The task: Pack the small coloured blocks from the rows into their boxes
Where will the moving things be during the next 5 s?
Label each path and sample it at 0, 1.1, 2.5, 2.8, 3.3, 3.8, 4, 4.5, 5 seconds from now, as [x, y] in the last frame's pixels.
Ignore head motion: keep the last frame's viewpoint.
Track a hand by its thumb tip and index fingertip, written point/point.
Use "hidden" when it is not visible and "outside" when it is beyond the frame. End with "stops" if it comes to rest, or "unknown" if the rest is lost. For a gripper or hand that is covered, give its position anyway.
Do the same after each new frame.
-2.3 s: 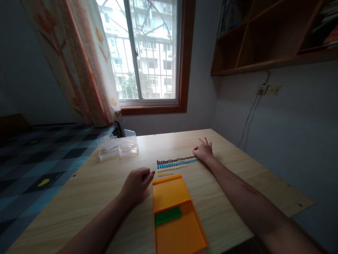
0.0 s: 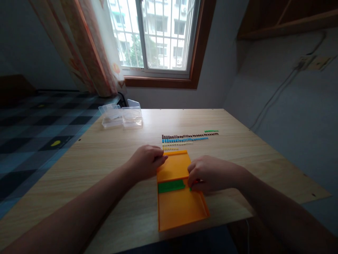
small green block: [191, 189] [186, 186] stops
right hand: [195, 188]/[193, 191] [188, 186]/[193, 189] [189, 166]/[188, 169] [208, 126]/[204, 126] [213, 123]/[215, 120] [212, 125]/[211, 124] [208, 128]/[207, 127] [205, 130]/[204, 130] [203, 131]/[203, 131]

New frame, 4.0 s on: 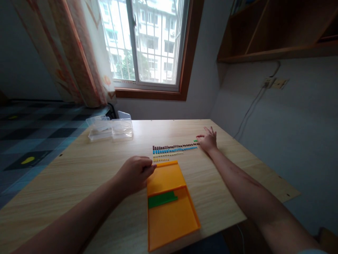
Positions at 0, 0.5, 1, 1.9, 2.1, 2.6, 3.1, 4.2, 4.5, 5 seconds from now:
small green block: hidden hidden hidden [194, 138] [195, 135] [169, 223] [172, 223] stops
small green block: hidden hidden hidden hidden hidden hidden [172, 218] [179, 198] stops
left hand: [155, 166]/[142, 174] [155, 166]/[143, 175] [155, 166]/[142, 174] [154, 166]/[142, 174] [155, 167]/[142, 175] [155, 168]/[143, 176] [156, 169]/[144, 177] [163, 190]/[167, 191] stops
right hand: [198, 138]/[197, 137] [195, 140]/[195, 140] [194, 141]/[194, 141] [195, 136]/[195, 137] [195, 135]/[195, 135] [169, 220]/[171, 223] [177, 218]/[179, 221] [190, 202]/[190, 207] [187, 196]/[187, 201] [186, 190]/[185, 196]

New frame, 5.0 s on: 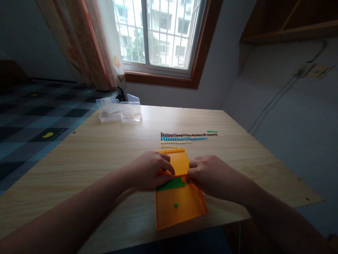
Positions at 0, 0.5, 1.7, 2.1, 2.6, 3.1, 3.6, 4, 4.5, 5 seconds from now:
small green block: [176, 206] [176, 206] [176, 206] [176, 206] [176, 206] [176, 206] [181, 195] [184, 186] [183, 187] [183, 183]
right hand: [192, 178]/[191, 184] [191, 180]/[190, 184] [192, 184]/[191, 189] [191, 185]/[193, 190] [190, 184]/[192, 188] [187, 203]/[190, 208] [185, 208]/[194, 211] [193, 190]/[195, 195] [195, 184]/[193, 190] [190, 185]/[193, 190]

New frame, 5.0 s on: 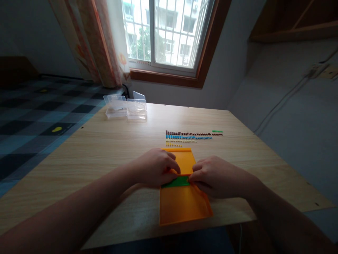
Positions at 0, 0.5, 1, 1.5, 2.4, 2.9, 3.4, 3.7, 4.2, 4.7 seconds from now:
left hand: [173, 176]/[179, 178] [173, 176]/[179, 177] [173, 176]/[179, 177] [173, 176]/[179, 177] [174, 152]/[174, 155] [147, 123]/[152, 130] stops
right hand: [196, 183]/[198, 189] [196, 184]/[198, 190] [196, 182]/[199, 188] [195, 184]/[199, 189] [211, 135]/[204, 136] [223, 125]/[223, 123] [214, 125]/[211, 127] [215, 121]/[212, 129] [215, 122]/[211, 129] [212, 124]/[210, 127]

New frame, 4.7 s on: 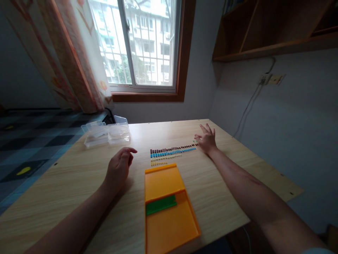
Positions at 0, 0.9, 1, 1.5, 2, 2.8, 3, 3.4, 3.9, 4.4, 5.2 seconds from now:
small green block: hidden hidden hidden [178, 168] [178, 182] [178, 204] [178, 203] stops
left hand: [129, 149]/[135, 154] [131, 151]/[137, 156] [132, 151]/[138, 156] [155, 173]/[148, 183] [162, 185]/[150, 193] [163, 195]/[168, 196] stops
right hand: [195, 136]/[195, 138] [194, 141]/[194, 141] [195, 140]/[193, 141] [180, 168]/[178, 169] [184, 221]/[190, 225] [184, 199]/[188, 203] [182, 197]/[187, 203] [183, 199]/[188, 204] [181, 199]/[184, 204] [181, 199]/[184, 204] [182, 203]/[187, 207]

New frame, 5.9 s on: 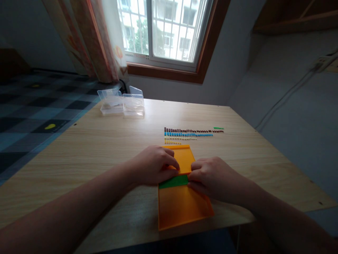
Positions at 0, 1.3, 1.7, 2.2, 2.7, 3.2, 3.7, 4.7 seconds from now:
left hand: [175, 172]/[178, 174] [174, 171]/[177, 173] [175, 172]/[178, 174] [177, 170]/[177, 174] [177, 171]/[177, 174] [168, 142]/[171, 146] [167, 139]/[169, 143] [162, 137]/[167, 145]
right hand: [191, 183]/[197, 187] [192, 184]/[197, 189] [192, 177]/[194, 182] [235, 115]/[230, 110] [223, 118]/[226, 116] [217, 122]/[217, 121] [213, 126]/[211, 125] [212, 126]/[211, 126]

